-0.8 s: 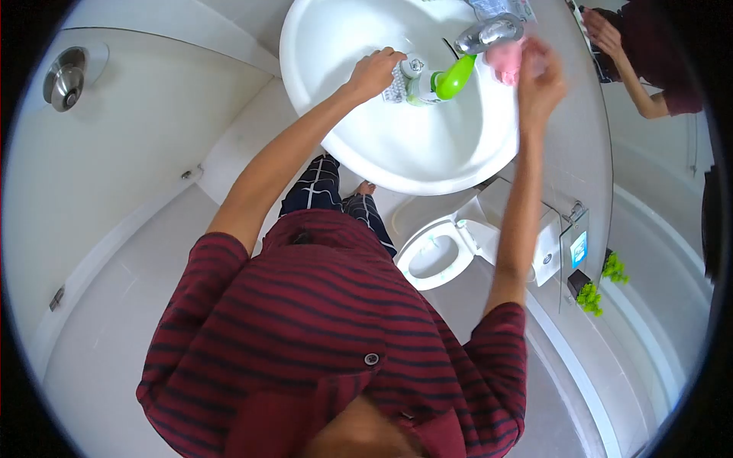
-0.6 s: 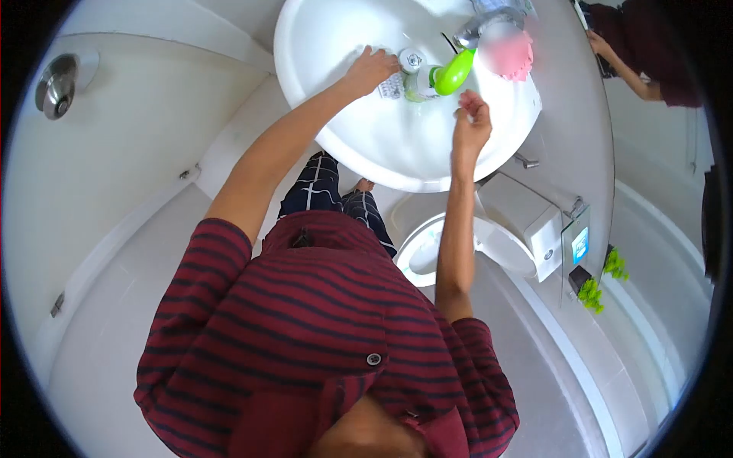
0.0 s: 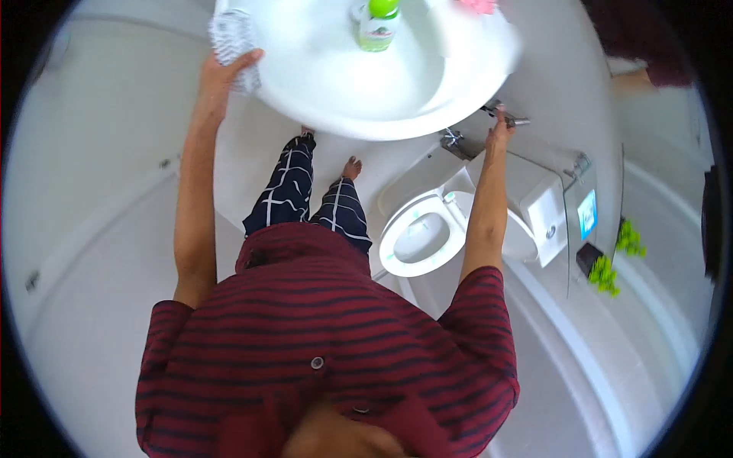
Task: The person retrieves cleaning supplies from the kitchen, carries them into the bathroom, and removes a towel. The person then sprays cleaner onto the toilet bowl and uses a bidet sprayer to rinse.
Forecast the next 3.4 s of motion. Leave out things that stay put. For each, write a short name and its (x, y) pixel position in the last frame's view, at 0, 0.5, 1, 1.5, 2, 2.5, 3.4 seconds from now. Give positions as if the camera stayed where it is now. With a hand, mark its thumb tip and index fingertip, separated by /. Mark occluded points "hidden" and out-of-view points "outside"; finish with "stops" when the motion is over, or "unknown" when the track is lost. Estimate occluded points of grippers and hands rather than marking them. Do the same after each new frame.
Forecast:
white scrub brush: (235, 48) (276, 34) (311, 25) stops
chrome bidet sprayer with black hose: (510, 119) (523, 141) (299, 188) (278, 184) (283, 207) (267, 218) (187, 196)
left hand: (259, 56)/(248, 42) (321, 53)/(292, 21) (292, 241)/(287, 235) (296, 290)/(297, 290) (307, 281)/(306, 275) (302, 276)/(303, 271) (208, 190)/(222, 174)
right hand: (503, 112)/(504, 115) (532, 130)/(524, 133) (307, 184)/(316, 187) (281, 168)/(296, 175) (284, 202)/(299, 204) (269, 211)/(283, 208) (193, 192)/(213, 180)

